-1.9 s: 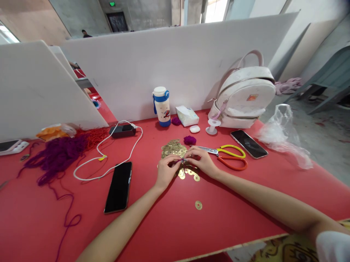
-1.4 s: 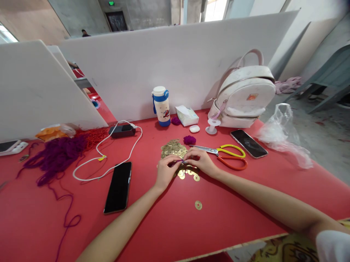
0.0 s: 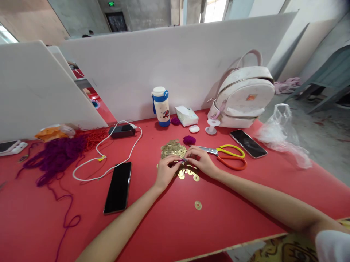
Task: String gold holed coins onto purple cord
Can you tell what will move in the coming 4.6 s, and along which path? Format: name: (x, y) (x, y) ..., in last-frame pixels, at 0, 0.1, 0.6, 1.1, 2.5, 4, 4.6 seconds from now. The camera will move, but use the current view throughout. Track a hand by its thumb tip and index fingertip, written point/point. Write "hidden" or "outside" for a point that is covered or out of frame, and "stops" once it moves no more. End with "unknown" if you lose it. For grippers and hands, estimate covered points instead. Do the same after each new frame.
right hand: (185, 158)/(185, 159) (185, 157)/(185, 159) (185, 159)/(184, 157) (186, 156)/(186, 154) (187, 156)/(191, 164) (184, 162)/(185, 161) (183, 168)/(182, 170)

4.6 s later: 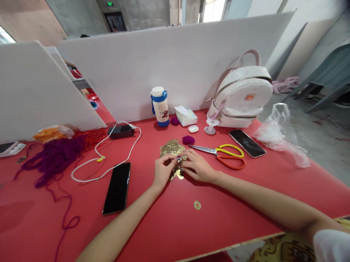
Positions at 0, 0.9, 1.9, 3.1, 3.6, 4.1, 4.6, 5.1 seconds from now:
right hand: (182, 168)/(181, 171) (184, 172)/(183, 175) (186, 160)/(184, 164) (187, 160)/(182, 159) (183, 164)/(182, 166) (184, 163)/(183, 165) (183, 163)/(183, 166) (186, 159)/(185, 163)

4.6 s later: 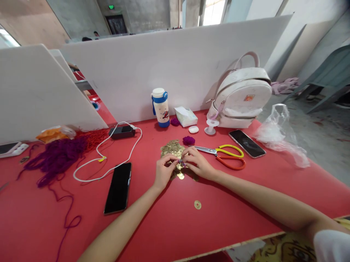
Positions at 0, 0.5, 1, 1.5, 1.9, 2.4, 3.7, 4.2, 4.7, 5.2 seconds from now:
right hand: (184, 163)/(183, 166) (186, 159)/(185, 163) (182, 170)/(182, 173) (189, 160)/(186, 163) (188, 156)/(187, 162) (188, 155)/(188, 161) (183, 161)/(183, 160) (183, 159)/(185, 161) (185, 155)/(186, 157) (184, 157)/(184, 158)

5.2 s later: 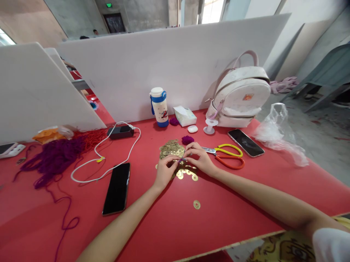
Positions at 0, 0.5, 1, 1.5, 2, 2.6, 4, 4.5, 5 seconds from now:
left hand: (178, 161)/(182, 161) (179, 161)/(181, 161) (178, 161)/(181, 160) (179, 161)/(181, 161) (181, 162)/(182, 162) (181, 162)/(182, 161) (185, 165)/(184, 165) (180, 161)/(179, 160) (180, 160)/(178, 161)
right hand: (183, 157)/(183, 158) (184, 158)/(184, 159) (185, 156)/(184, 156) (184, 159)/(184, 159) (186, 157)/(185, 156) (186, 156)/(187, 158) (179, 167)/(182, 169) (181, 163)/(180, 168) (182, 162)/(185, 168)

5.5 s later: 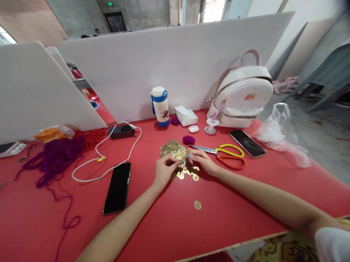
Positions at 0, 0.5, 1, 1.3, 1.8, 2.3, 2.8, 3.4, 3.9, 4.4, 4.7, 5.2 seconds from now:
left hand: (182, 161)/(177, 164) (181, 161)/(180, 157) (179, 160)/(180, 160) (179, 159)/(180, 162) (178, 160)/(179, 163) (182, 161)/(182, 163) (181, 161)/(181, 163) (182, 162)/(185, 163) stops
right hand: (189, 156)/(193, 164) (190, 154)/(194, 163) (180, 166)/(181, 163) (183, 163)/(181, 165) (183, 161)/(184, 165) (186, 158)/(187, 165) (183, 169)/(184, 173) (189, 157)/(191, 164) (189, 154)/(190, 162) (185, 158)/(184, 159) stops

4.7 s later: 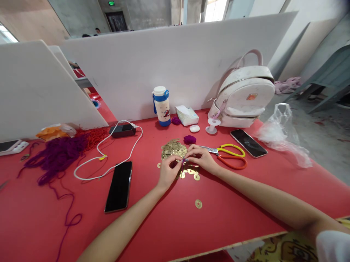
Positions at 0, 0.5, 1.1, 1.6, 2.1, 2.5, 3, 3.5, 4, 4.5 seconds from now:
right hand: (185, 159)/(184, 159) (186, 157)/(186, 159) (185, 157)/(185, 157) (188, 153)/(187, 154) (185, 156)/(186, 158) (190, 149)/(189, 153) (183, 165)/(185, 168) (186, 159)/(186, 165) (184, 163)/(185, 168) (183, 163)/(186, 168)

